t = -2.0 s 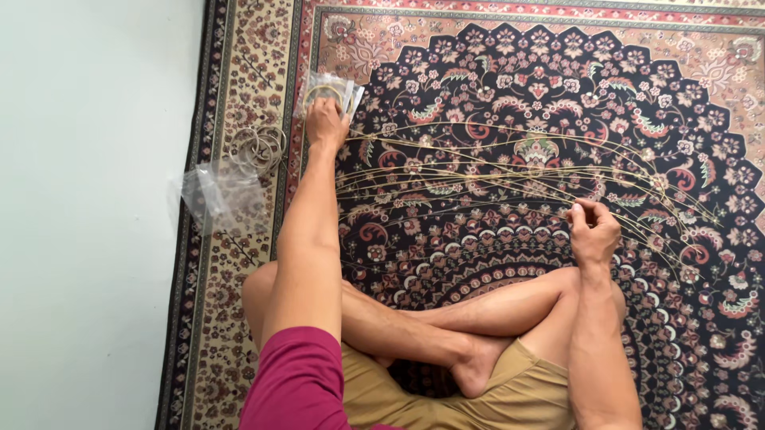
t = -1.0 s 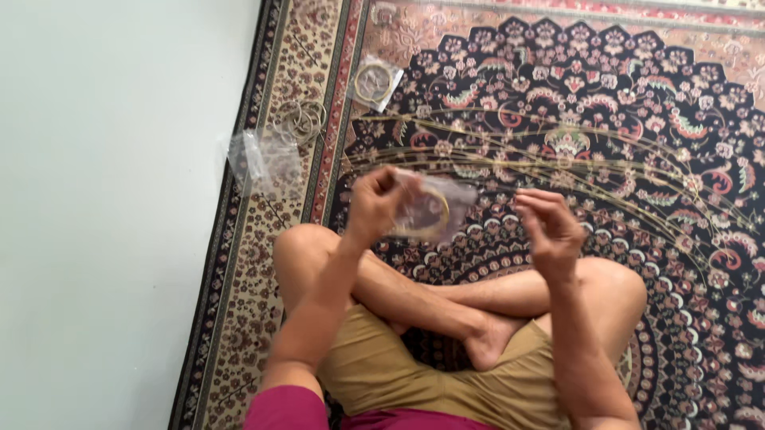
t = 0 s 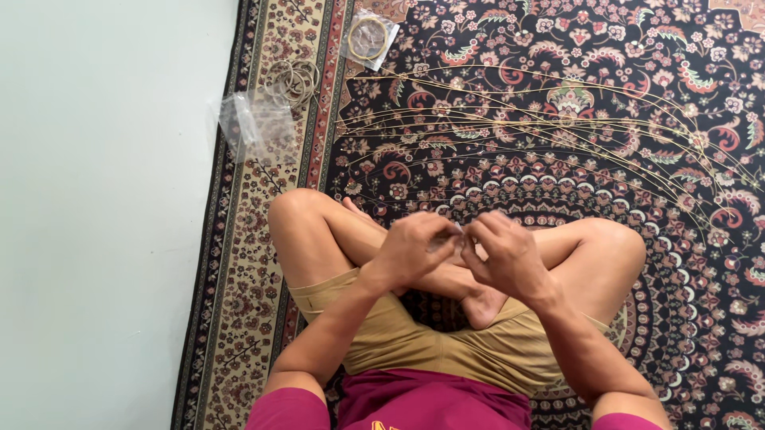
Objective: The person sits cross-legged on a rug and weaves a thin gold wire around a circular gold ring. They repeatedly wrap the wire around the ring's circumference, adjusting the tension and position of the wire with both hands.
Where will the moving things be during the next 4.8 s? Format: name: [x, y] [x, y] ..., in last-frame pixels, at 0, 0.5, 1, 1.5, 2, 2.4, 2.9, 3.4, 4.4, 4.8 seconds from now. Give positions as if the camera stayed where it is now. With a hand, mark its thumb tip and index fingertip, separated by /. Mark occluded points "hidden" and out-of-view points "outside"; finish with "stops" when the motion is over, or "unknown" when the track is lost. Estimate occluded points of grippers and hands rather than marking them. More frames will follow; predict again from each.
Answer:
clear plastic zip bag: [457, 242] [462, 262] [451, 228] [445, 225] [449, 225] [450, 224] [460, 228] [461, 232] [467, 212] [461, 201]
ring of coiled gold wire: [446, 234] [448, 235] [450, 236] [442, 228] [445, 228] [448, 230] [452, 232] [452, 238] [459, 218] [457, 207]
left hand: [458, 241]/[458, 233] [473, 249]/[467, 246] [451, 220]/[451, 216] [468, 221]/[462, 219] [466, 217]/[463, 217] [470, 222]/[464, 218] [471, 226]/[463, 220] [470, 215]/[477, 208] [461, 188]/[461, 202] [467, 172]/[456, 191]
right hand: [462, 237]/[465, 238] [474, 247]/[471, 251] [472, 229]/[472, 217] [469, 222]/[466, 218] [475, 218]/[477, 219] [476, 219]/[483, 227] [480, 217]/[481, 222] [490, 215]/[481, 213] [501, 184]/[496, 223] [471, 201]/[476, 182]

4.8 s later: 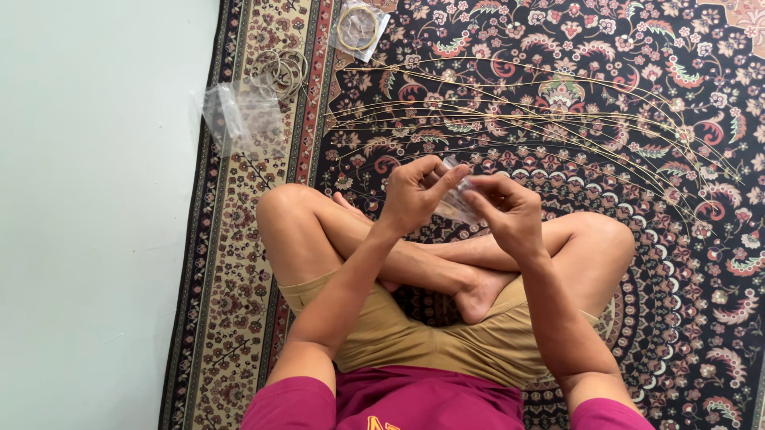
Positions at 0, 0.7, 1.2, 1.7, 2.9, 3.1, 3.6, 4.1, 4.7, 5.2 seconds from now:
clear plastic zip bag: [457, 195] [477, 181] [465, 167] [458, 152] [453, 167] [468, 177] [462, 170] [461, 166] [412, 152] [318, 88]
ring of coiled gold wire: [452, 201] [476, 169] [459, 160] [453, 151] [443, 167] [449, 175] [449, 171] [451, 168] [487, 162] [507, 160]
left hand: [463, 166]/[452, 185] [476, 169]/[462, 171] [455, 163]/[456, 169] [470, 170]/[475, 160] [490, 194]/[489, 185] [434, 146]/[423, 133] [415, 132]/[420, 131] [411, 131]/[416, 126] [370, 115]/[375, 111] [262, 94]/[260, 84]
right hand: [466, 195]/[471, 175] [473, 184]/[475, 180] [493, 166]/[506, 173] [474, 171]/[469, 168] [461, 174]/[469, 178] [467, 176]/[471, 174] [468, 175]/[470, 174] [474, 167]/[474, 167] [513, 154]/[508, 161] [532, 157]/[529, 163]

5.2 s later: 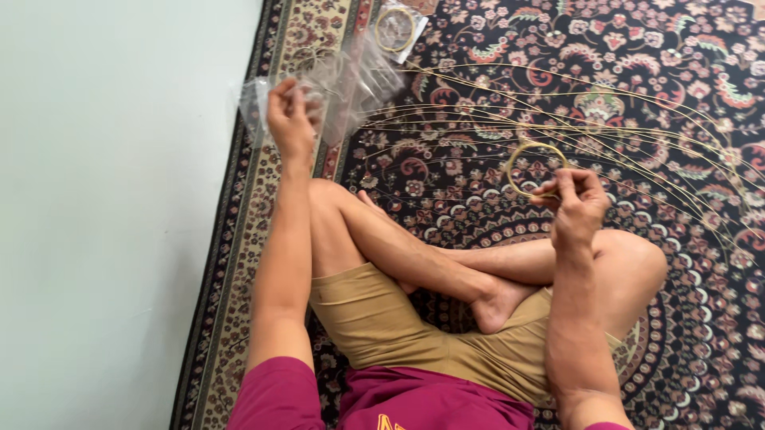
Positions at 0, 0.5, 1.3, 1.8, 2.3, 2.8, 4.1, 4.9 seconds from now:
clear plastic zip bag: [353, 86] [276, 112] stops
ring of coiled gold wire: [537, 170] [535, 172] [514, 172] [478, 188] [488, 194] stops
left hand: [299, 89]/[297, 79] [240, 143]/[246, 142] [399, 140]/[406, 137] [457, 172]/[465, 168] [463, 178]/[474, 180] [469, 189]/[473, 189] [470, 196]/[474, 195] [461, 177]/[464, 174]
right hand: [563, 168]/[559, 175] [563, 169]/[559, 176] [541, 172]/[537, 176] [506, 183]/[499, 177] [505, 181]/[499, 174] [510, 178]/[504, 171] [506, 181]/[499, 177] [502, 187]/[500, 180]

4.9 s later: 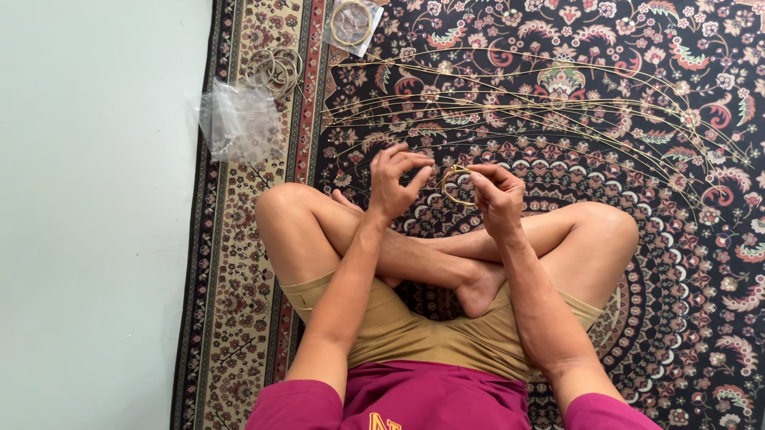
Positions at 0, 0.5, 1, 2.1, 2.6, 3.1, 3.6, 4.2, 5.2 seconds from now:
ring of coiled gold wire: [464, 186] [453, 191] [451, 193] [450, 199] [450, 199] [464, 196] stops
left hand: [431, 168]/[434, 165] [446, 184]/[444, 161] [442, 181]/[442, 164] [439, 184]/[440, 171] [439, 186]/[441, 175] [444, 193]/[448, 174] [437, 191]/[445, 177] [444, 197]/[451, 186] [451, 201]/[451, 191]
right hand: [473, 174]/[469, 167] [462, 177]/[456, 167] [460, 173]/[452, 174] [455, 181]/[453, 176] [453, 183]/[451, 172] [461, 176]/[457, 172] [461, 183]/[458, 181] [463, 185]/[460, 181] [455, 189]/[452, 188]

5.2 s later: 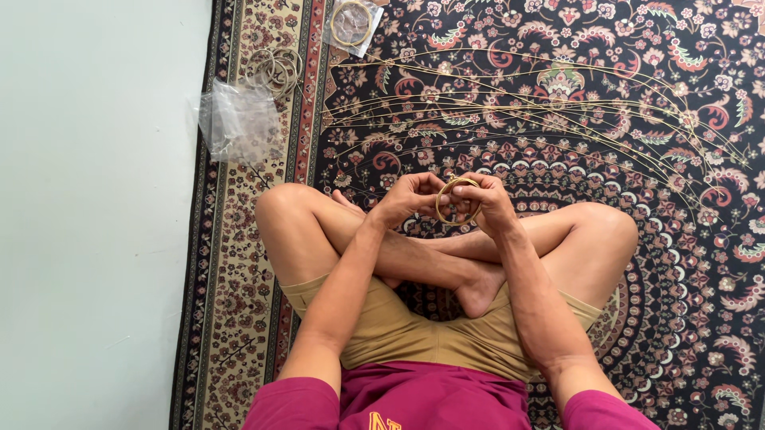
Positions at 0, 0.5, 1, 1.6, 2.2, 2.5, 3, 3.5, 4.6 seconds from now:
left hand: [452, 202]/[451, 192] [449, 198]/[449, 191] [445, 198]/[448, 194] [440, 196]/[445, 193] [444, 190]/[449, 189] [444, 185]/[447, 181] [441, 187]/[446, 181] [446, 194]/[450, 186] [447, 186]/[450, 180]
right hand: [455, 190]/[452, 189] [452, 185]/[451, 185] [453, 191]/[451, 174] [452, 180]/[448, 181] [456, 182]/[455, 186] [463, 175]/[461, 172] [475, 166]/[472, 160] [462, 170]/[461, 163] [464, 173]/[460, 170]

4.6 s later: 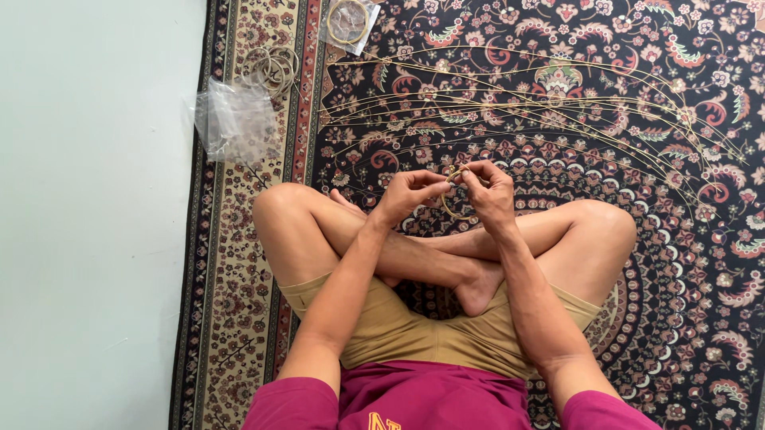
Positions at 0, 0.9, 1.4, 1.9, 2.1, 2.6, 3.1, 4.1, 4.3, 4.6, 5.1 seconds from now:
ring of coiled gold wire: [460, 192] [458, 189] [459, 197] [460, 200] [454, 185] [453, 174] [450, 189] [462, 188] stops
left hand: [446, 184]/[449, 178] [442, 179]/[444, 178] [445, 183]/[448, 185] [447, 186]/[451, 188] [443, 175]/[447, 176] [436, 165]/[437, 164] [444, 171]/[444, 157] [438, 168]/[448, 169] [438, 169]/[449, 169] [442, 178]/[451, 173] [443, 188]/[449, 177]
right hand: [464, 171]/[459, 168] [489, 161]/[485, 159] [469, 165]/[471, 157] [493, 137]/[499, 134] [517, 125]/[517, 117] [475, 171]/[474, 161] [467, 178]/[465, 171] [477, 169]/[476, 162] stops

